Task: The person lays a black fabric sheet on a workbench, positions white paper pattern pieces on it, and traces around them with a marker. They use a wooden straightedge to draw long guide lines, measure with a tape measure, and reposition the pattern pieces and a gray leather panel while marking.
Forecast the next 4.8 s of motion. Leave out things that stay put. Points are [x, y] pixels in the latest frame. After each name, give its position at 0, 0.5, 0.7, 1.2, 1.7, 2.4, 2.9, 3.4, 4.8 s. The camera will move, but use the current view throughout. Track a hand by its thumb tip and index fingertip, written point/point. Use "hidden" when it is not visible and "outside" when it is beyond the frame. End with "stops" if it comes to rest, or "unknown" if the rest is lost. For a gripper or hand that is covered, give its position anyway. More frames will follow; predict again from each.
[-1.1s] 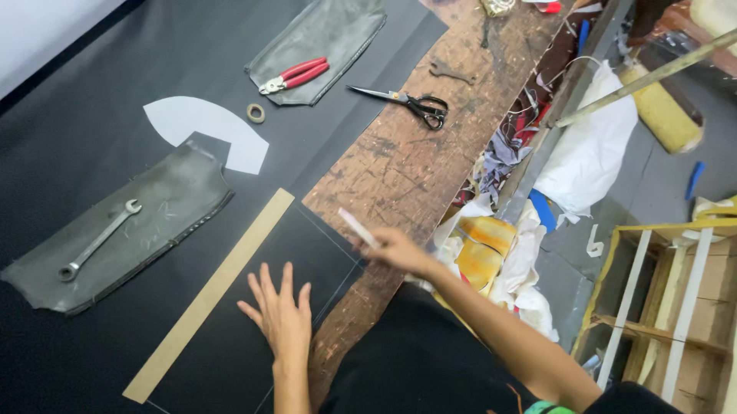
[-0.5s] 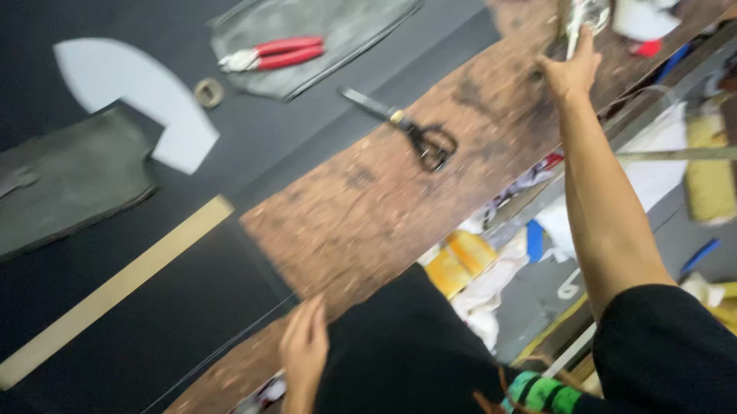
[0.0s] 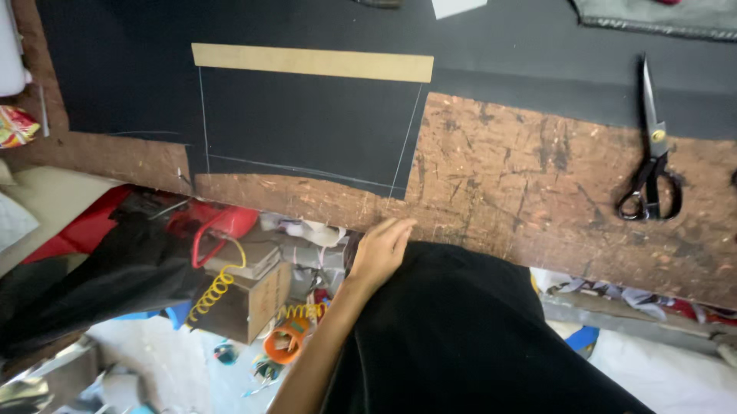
wooden straightedge: [312, 62] [312, 62] [312, 62] [312, 62] [355, 21] [281, 6] stops
white marking pen: hidden hidden hidden [307, 110] [272, 142] [223, 188] [243, 209] [250, 176] [219, 29]
tape measure with yellow blade: outside [508, 223] [433, 221] [149, 250] [161, 248] [116, 230] [168, 253] [144, 242] [123, 208]
left hand: [407, 232]/[412, 223] [412, 231]/[422, 212] [411, 274]/[402, 184] [271, 236]/[242, 202] [253, 250]/[239, 222] [245, 228]/[230, 204] [259, 227]/[270, 227] [263, 241]/[254, 220] [236, 191]/[220, 165]

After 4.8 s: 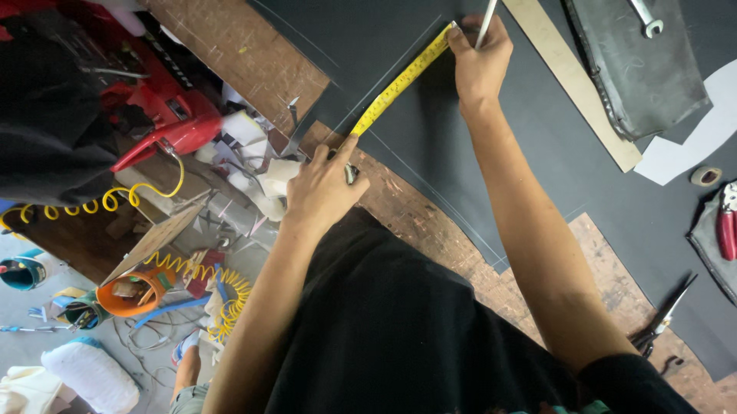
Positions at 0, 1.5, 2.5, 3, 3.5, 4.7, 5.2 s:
wooden straightedge: [561, 62] [561, 62] [561, 62] [561, 62] [561, 62] [561, 62] [569, 82]
white marking pen: [487, 20] [482, 56] [602, 185] [603, 224] [603, 222] [652, 189] [612, 156]
tape measure with yellow blade: [343, 174] [347, 172] [409, 227] [483, 299] [481, 296] [487, 300] [377, 166]
left hand: [365, 179]/[352, 134] [366, 179]/[354, 133] [427, 237]/[423, 194] [502, 304]/[494, 262] [500, 303]/[490, 262] [504, 307]/[491, 249] [402, 156]/[355, 90]
right hand: [451, 23]/[461, 17] [496, 79]/[489, 50] [588, 210]/[602, 189] [599, 246]/[611, 230] [601, 244]/[610, 227] [648, 211]/[661, 192] [595, 181]/[625, 165]

